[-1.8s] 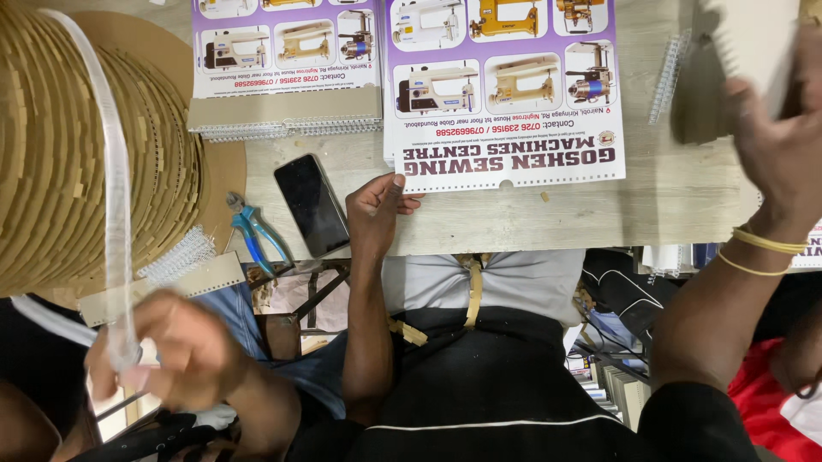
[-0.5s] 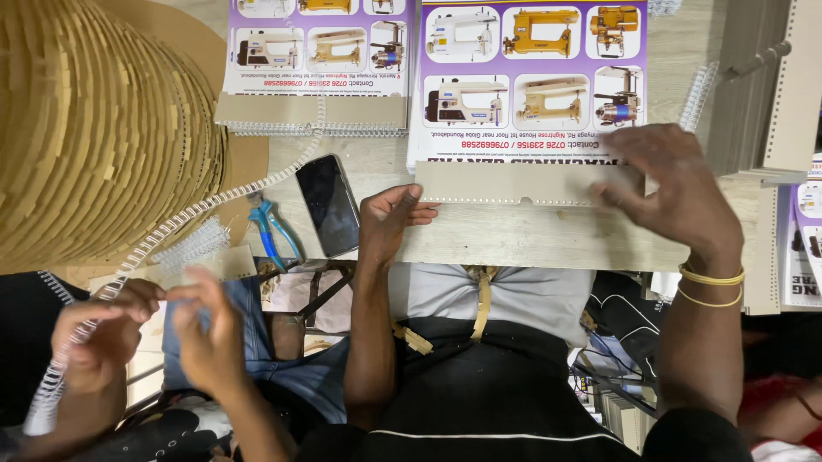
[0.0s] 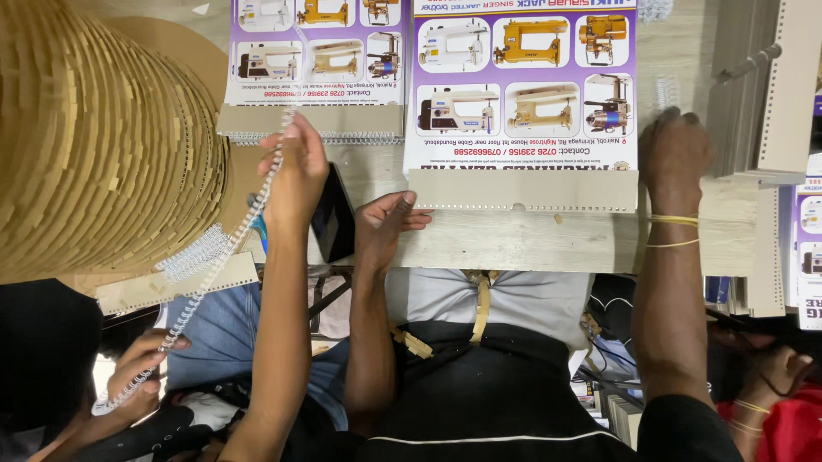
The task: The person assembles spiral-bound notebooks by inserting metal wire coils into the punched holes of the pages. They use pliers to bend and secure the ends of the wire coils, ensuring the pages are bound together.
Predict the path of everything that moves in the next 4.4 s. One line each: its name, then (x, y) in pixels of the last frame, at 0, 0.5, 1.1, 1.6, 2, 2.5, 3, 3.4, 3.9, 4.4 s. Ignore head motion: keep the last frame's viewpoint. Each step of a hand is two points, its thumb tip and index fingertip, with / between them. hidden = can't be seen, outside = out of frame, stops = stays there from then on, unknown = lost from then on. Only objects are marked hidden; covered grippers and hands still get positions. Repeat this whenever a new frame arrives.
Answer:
purple and white calendar: (524, 100) (520, 113) (522, 102) (520, 104) (523, 100) (524, 98) (525, 98) (516, 97) (500, 108) (504, 99)
punched cardboard strip: (523, 190) (521, 199) (516, 189) (530, 190) (528, 185) (530, 189) (529, 187) (520, 185) (497, 194) (498, 187)
short white wire coil: (667, 96) (649, 121) (533, 165) (447, 207) (471, 204) (475, 207) (473, 206) (465, 205) (440, 210) (441, 201)
short white wire coil: hidden hidden (639, 141) (639, 141) (639, 141) (639, 141) (639, 141) (639, 141) (633, 120) (658, 145)
left hand: (324, 163)/(318, 173) (414, 202)/(422, 203) (415, 195)/(421, 193) (419, 194)/(424, 193) (430, 203)/(425, 191) (439, 203)/(438, 202) (436, 200)/(435, 198) (427, 190)/(435, 203) (448, 195)/(461, 222) (445, 193)/(457, 222)
right hand: (665, 126)/(664, 137) (670, 114)/(666, 121) (529, 178)/(523, 180) (450, 211)/(441, 209) (438, 241)/(436, 243) (465, 201)/(459, 214) (509, 202)/(509, 211) (508, 187)/(494, 227) (647, 123)/(655, 122) (671, 131)/(671, 148)

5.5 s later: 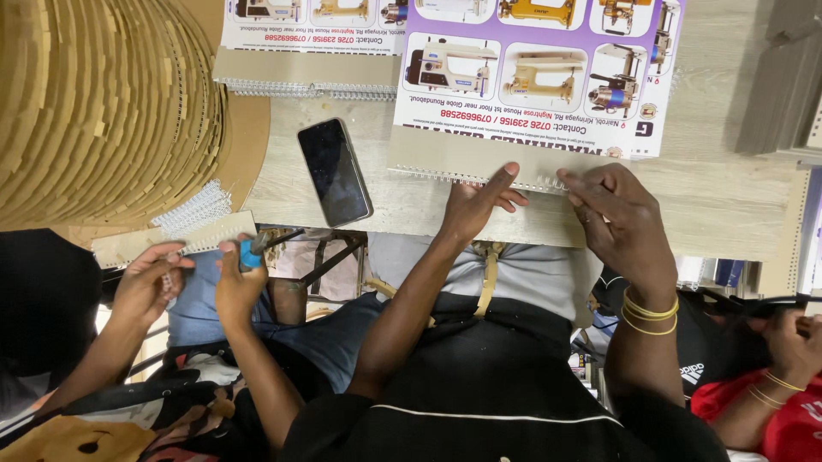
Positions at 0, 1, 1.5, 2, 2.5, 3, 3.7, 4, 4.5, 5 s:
purple and white calendar: (524, 67) (525, 67) (526, 66) (524, 64) (526, 64) (526, 64) (522, 60) (535, 73) outside outside
punched cardboard strip: (507, 162) (509, 157) (510, 161) (515, 159) (520, 162) (514, 161) (511, 158) (525, 171) (310, 90) (306, 58)
short white wire coil: (439, 175) (441, 170) (446, 172) (452, 174) (456, 176) (455, 174) (454, 172) (466, 186) (252, 112) (262, 76)
short white wire coil: (565, 184) (557, 193) (570, 192) (576, 188) (580, 187) (569, 186) (570, 181) (569, 195) (371, 120) (352, 85)
left hand: (517, 168)/(523, 199) (514, 166)/(520, 188) (521, 187)/(520, 190) (521, 184)/(517, 192) (535, 186)/(524, 190) (530, 180)/(523, 188) (527, 176)/(521, 194) (418, 167)/(435, 176) (188, 102)/(207, 105) (227, 61)/(222, 65)
right hand: (573, 197)/(563, 175) (545, 196)/(531, 196) (514, 229)/(527, 243) (543, 180)/(545, 211) (558, 183)/(557, 205) (609, 186)/(604, 191) (584, 182)/(577, 206) (589, 185)/(584, 219) (380, 121)/(350, 143) (353, 77)/(327, 96)

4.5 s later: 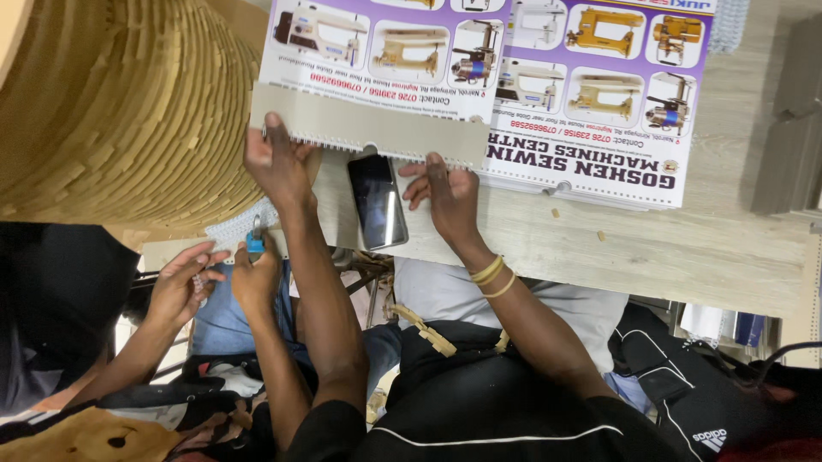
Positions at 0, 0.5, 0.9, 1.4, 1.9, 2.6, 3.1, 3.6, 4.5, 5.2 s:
punched cardboard strip: (370, 126) (365, 100) (366, 101) (368, 109) stops
short white wire coil: (321, 140) (327, 113) (329, 111) (331, 118) stops
short white wire coil: (419, 155) (401, 125) stops
left hand: (269, 127)/(282, 132) (299, 98)/(293, 101) (308, 93)/(278, 96) (601, 209)/(620, 171) (623, 174)/(624, 152) (639, 143)/(641, 144) (674, 114)/(663, 95) (659, 113)/(652, 78) (665, 111)/(661, 86) (654, 111)/(657, 87)
right hand: (432, 155)/(402, 172) (407, 118)/(381, 132) (410, 119)/(393, 126) (461, 244)/(453, 240) (656, 210)/(636, 237) (647, 179)/(659, 208) (620, 190)/(635, 213) stops

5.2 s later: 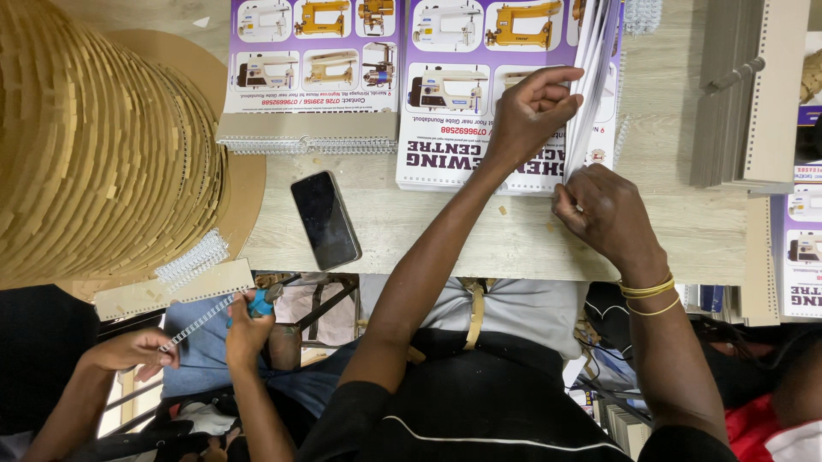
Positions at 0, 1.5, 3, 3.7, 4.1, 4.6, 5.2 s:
purple and white calendar: (506, 82) (511, 88) (519, 111) (501, 113) (499, 114) (508, 117) (507, 122)
punched cardboard strip: hidden hidden (771, 91) (770, 87) (806, 80) (547, 181) (507, 205)
left hand: (578, 101)/(579, 76) (460, 77)/(457, 66) (415, 202)/(426, 213) (398, 208)/(408, 215) (395, 210)/(406, 217) (404, 215)/(415, 217) (399, 215)/(410, 211)
right hand: (562, 184)/(578, 206) (469, 223)/(489, 191) (779, 138)/(787, 150) (744, 127)/(770, 148) (800, 115)/(801, 126) (616, 216)/(617, 174) (574, 231)/(565, 188)

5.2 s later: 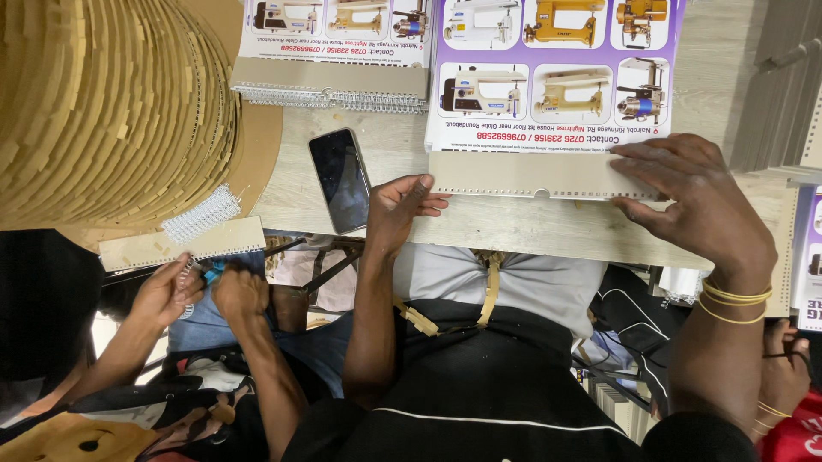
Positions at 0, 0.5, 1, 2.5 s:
short white wire coil: hidden hidden (676, 116) (740, 135)
right hand: (616, 207)/(612, 161) (705, 124)/(705, 141) (686, 136)/(685, 151) (734, 159)/(730, 135)

